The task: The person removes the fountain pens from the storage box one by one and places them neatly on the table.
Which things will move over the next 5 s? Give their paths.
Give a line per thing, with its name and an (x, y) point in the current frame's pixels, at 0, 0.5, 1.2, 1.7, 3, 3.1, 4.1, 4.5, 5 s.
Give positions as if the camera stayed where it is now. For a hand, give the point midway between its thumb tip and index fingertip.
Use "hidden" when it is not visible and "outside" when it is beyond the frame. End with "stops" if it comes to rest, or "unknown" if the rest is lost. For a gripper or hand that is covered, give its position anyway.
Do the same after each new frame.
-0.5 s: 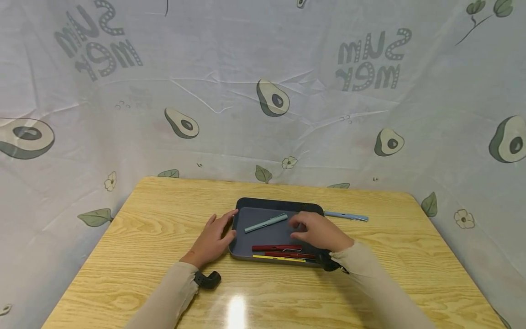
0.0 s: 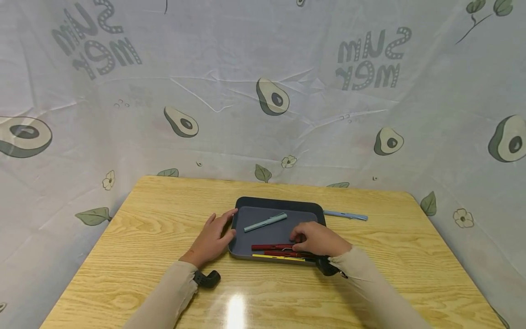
red fountain pen: (277, 247) (278, 247) (283, 225) (287, 222) (309, 218) (311, 217) (334, 213) (348, 215) (348, 221)
right hand: (296, 246) (298, 246) (303, 226) (307, 225) (330, 221) (332, 221) (357, 217) (370, 219) (368, 224)

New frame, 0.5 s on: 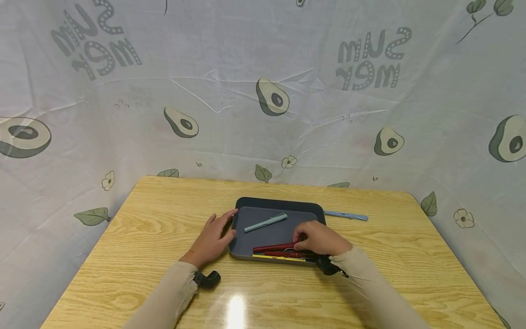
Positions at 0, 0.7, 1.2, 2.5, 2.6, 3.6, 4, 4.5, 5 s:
red fountain pen: (279, 248) (283, 225) (287, 223) (309, 218) (311, 217) (334, 213) (348, 216) (348, 221) (347, 222)
right hand: (299, 247) (303, 227) (307, 225) (330, 222) (332, 221) (357, 217) (371, 220) (368, 224) (364, 225)

